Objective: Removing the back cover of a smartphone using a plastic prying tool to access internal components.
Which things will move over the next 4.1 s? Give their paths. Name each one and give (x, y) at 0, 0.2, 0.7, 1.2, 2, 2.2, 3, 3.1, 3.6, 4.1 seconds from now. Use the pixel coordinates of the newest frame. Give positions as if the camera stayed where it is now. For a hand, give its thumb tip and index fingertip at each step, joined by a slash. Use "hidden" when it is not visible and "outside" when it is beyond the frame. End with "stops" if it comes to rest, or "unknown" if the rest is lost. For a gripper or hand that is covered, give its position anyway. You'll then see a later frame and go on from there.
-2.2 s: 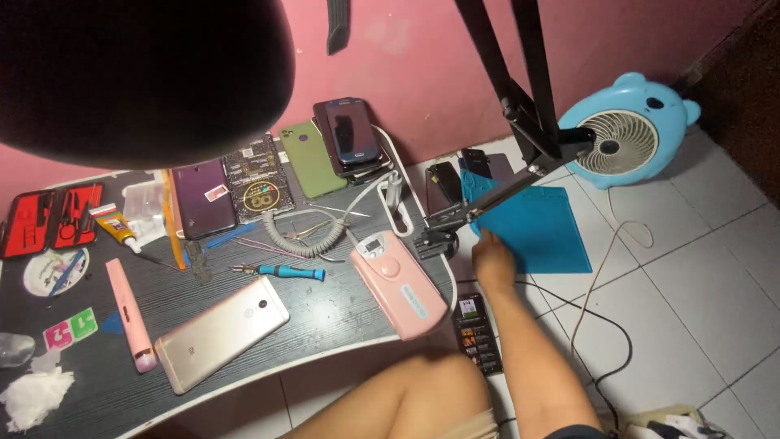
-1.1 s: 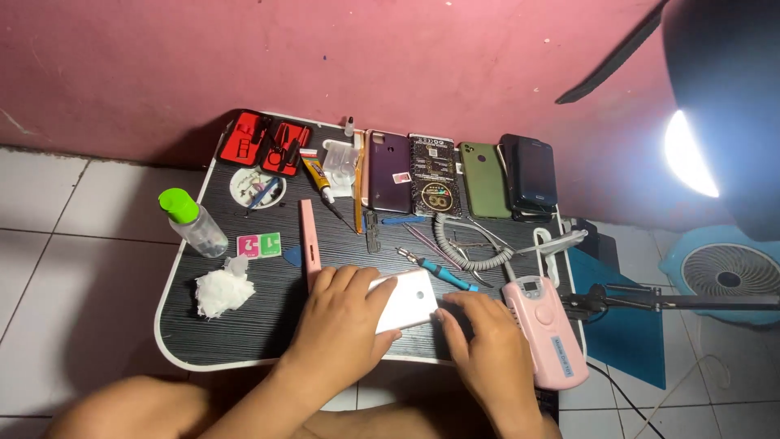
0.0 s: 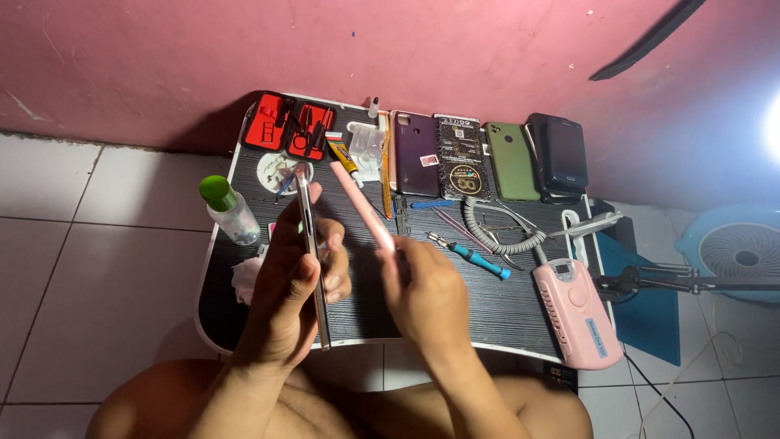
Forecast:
rose-gold smartphone: (313, 256) (329, 266) (360, 251) (405, 283) (387, 267) (388, 267) (389, 265) (391, 266) (392, 269) (376, 287)
pink pen-shaped tool: (363, 207) (397, 185) (355, 199) stops
left hand: (308, 264)/(321, 192) (306, 245)/(353, 206) (361, 242)/(345, 205) (404, 285)/(398, 237) (414, 274)/(378, 212) (413, 275)/(373, 214) (418, 269)/(373, 206) (421, 272)/(372, 206) (426, 281)/(372, 209) (411, 305)/(366, 228)
right hand: (385, 255)/(395, 245) (419, 229)/(427, 220) (396, 244)/(402, 227) (429, 355)/(427, 316) (426, 331)/(409, 311) (428, 330)/(411, 310) (423, 333)/(416, 315) (426, 332)/(418, 315) (428, 335)/(419, 315) (426, 311)/(412, 287)

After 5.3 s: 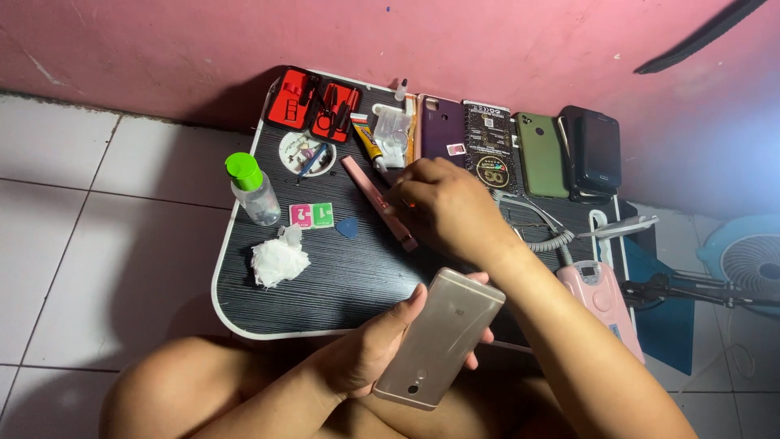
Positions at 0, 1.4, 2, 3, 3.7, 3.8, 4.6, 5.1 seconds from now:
rose-gold smartphone: (439, 339) (388, 276) (421, 296) (451, 295) (436, 283) (436, 287) (423, 277) (428, 284)
blue plastic prying pick: hidden hidden (498, 259) (507, 263) (478, 269) (480, 268) (465, 280) (514, 279)
left hand: (416, 286)/(487, 284) (346, 230)/(418, 231) (440, 275)/(429, 220) (468, 295)/(455, 254) (455, 277)/(435, 233) (455, 275)/(435, 231) (442, 259)/(415, 217) (435, 258)/(421, 214)
right hand: (388, 212)/(386, 199) (421, 204)/(432, 192) (503, 260)/(496, 255) (509, 271)/(511, 264) (477, 274)/(480, 271) (477, 271)/(481, 269) (464, 284)/(467, 282) (512, 286)/(511, 282)

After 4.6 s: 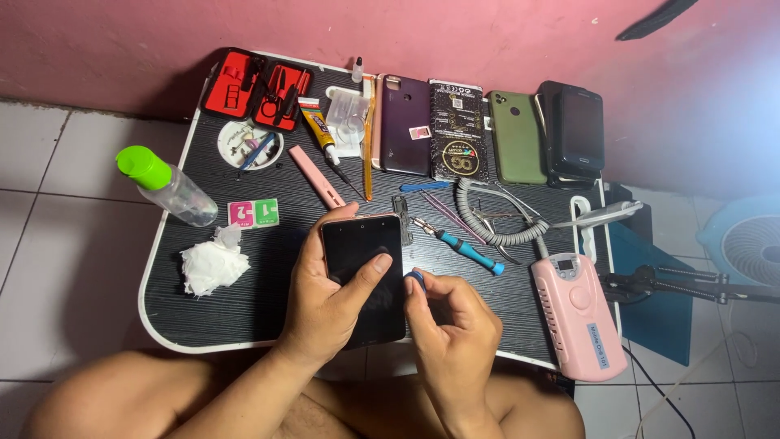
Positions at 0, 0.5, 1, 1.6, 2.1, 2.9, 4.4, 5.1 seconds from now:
rose-gold smartphone: (364, 278) (366, 286) (360, 284) (389, 279) (383, 243) (338, 234) (348, 241) (358, 247)
blue plastic prying pick: (414, 279) (468, 277) (457, 271) (449, 259) (468, 256) (420, 270) (435, 253) (448, 242)
left hand: (383, 257)/(356, 209) (371, 256)/(361, 206) (354, 235)/(359, 209) (393, 282)/(388, 228) (336, 273)/(384, 216) (371, 239)/(348, 195) (392, 254)/(385, 229) (404, 265)/(403, 242)
right hand: (412, 284)/(417, 281) (466, 285)/(465, 280) (466, 281)/(453, 272) (445, 264)/(445, 258) (461, 257)/(455, 255) (425, 273)/(428, 262) (436, 255)/(439, 244) (453, 242)/(455, 233)

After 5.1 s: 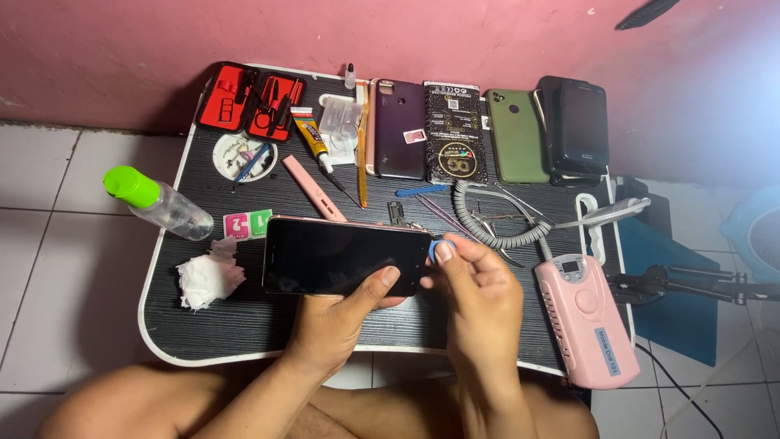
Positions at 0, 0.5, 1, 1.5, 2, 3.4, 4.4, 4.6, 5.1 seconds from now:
rose-gold smartphone: (346, 257) (362, 273) (352, 255) (325, 254) (317, 250) (319, 249) (307, 242) (303, 243) (312, 238)
blue plastic prying pick: (439, 249) (443, 241) (440, 278) (414, 321) (410, 292) hidden hidden (372, 271) (391, 272)
left hand: (392, 274)/(392, 250) (401, 286)/(398, 247) (397, 281)/(391, 250) (347, 257)/(299, 225) (333, 242)/(329, 245) (365, 256)/(296, 227) (362, 251)/(280, 196) (354, 251)/(274, 193) (328, 272)/(266, 192)
right hand: (443, 249)/(447, 239) (450, 247)/(455, 236) (440, 280)/(450, 281) (418, 323)/(422, 323) (408, 295)/(414, 286) (401, 292)/(397, 260) (372, 286)/(366, 273) (366, 280)/(373, 268) (347, 265)/(350, 276)

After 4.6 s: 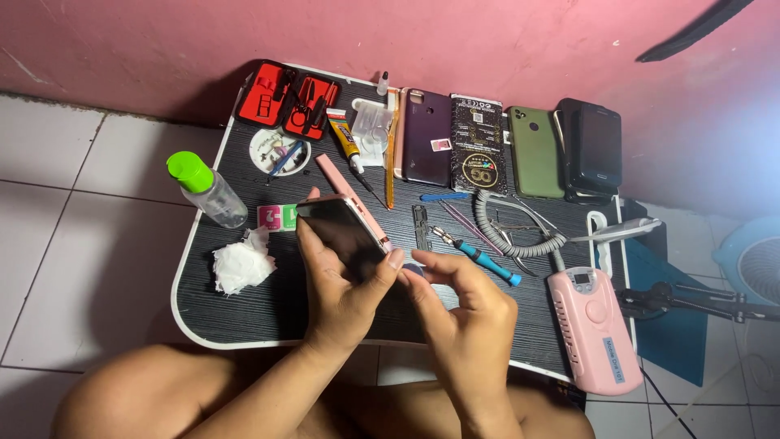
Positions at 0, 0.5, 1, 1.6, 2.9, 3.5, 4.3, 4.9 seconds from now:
rose-gold smartphone: (346, 238) (354, 234) (343, 250) (346, 254) (359, 265) (345, 262) (334, 261) (336, 247)
blue plastic prying pick: (412, 268) (428, 271) (443, 273) (405, 313) (420, 326) (425, 323) hidden hidden
left hand: (396, 249)/(319, 189) (369, 266)/(313, 188) (380, 262)/(328, 194) (314, 218)/(368, 201) (345, 234)/(348, 222) (351, 242)/(371, 241) (352, 282)/(285, 206) (339, 246)/(283, 207)
right hand: (405, 276)/(413, 265) (395, 260)/(397, 271) (442, 285)/(452, 281) (417, 327)/(415, 323) (428, 327)/(435, 335) (420, 326)/(436, 328) (393, 318)/(398, 318) (388, 285)/(391, 292)

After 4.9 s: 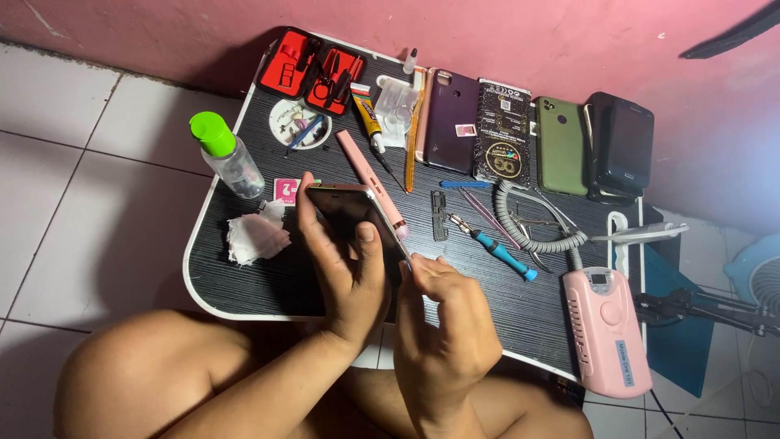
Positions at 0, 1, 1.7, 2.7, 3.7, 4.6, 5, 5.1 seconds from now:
rose-gold smartphone: (358, 229) (354, 211) (382, 224) (416, 267) (387, 301) (387, 307) stops
blue plastic prying pick: hidden hidden (450, 283) (482, 266) (494, 254) (465, 292) stops
left hand: (363, 228)/(306, 183) (375, 220)/(329, 177) (409, 245)/(343, 158) (279, 251)/(410, 216) (428, 300)/(451, 250) (414, 319)/(456, 287) (410, 323)/(455, 293) (410, 322)/(453, 295)
right hand: (411, 272)/(414, 279) (398, 212)/(406, 209) (439, 317)/(433, 285) (457, 289)/(465, 277) (495, 265)/(488, 249) (480, 285)/(468, 290) stops

